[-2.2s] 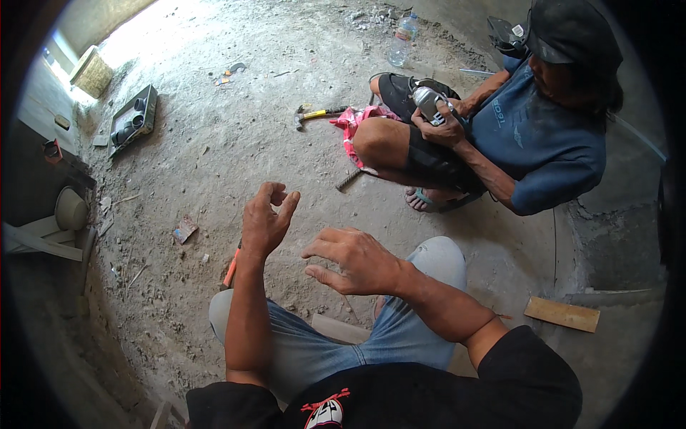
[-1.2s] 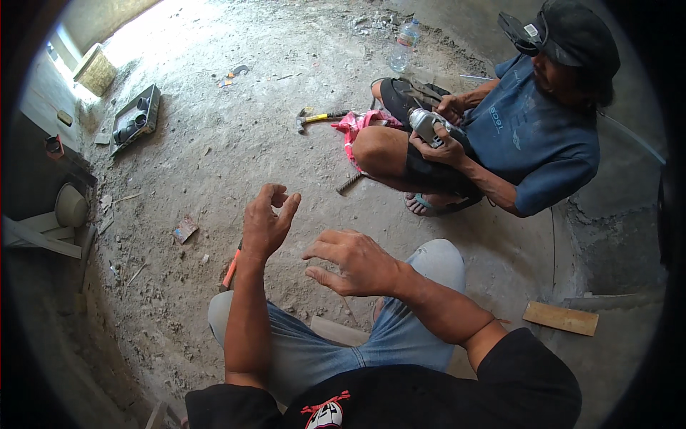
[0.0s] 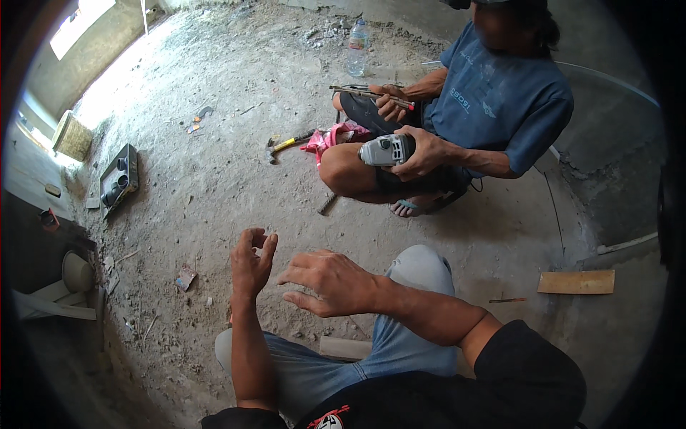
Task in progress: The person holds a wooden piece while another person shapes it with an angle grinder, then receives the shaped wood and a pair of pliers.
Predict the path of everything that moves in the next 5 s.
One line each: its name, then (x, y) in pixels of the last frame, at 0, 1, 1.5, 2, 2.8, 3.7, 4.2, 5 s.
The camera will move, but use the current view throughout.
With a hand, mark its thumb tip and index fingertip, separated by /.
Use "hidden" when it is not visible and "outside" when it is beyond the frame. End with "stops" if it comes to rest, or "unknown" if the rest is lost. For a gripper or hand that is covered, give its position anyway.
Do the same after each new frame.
right hand: (289, 299)/(285, 281) (299, 270)/(292, 246) (300, 273)/(294, 249) (301, 273)/(293, 250) (300, 271)/(294, 248) (301, 270)/(295, 247) (301, 271)/(293, 250) (300, 275)/(292, 254)

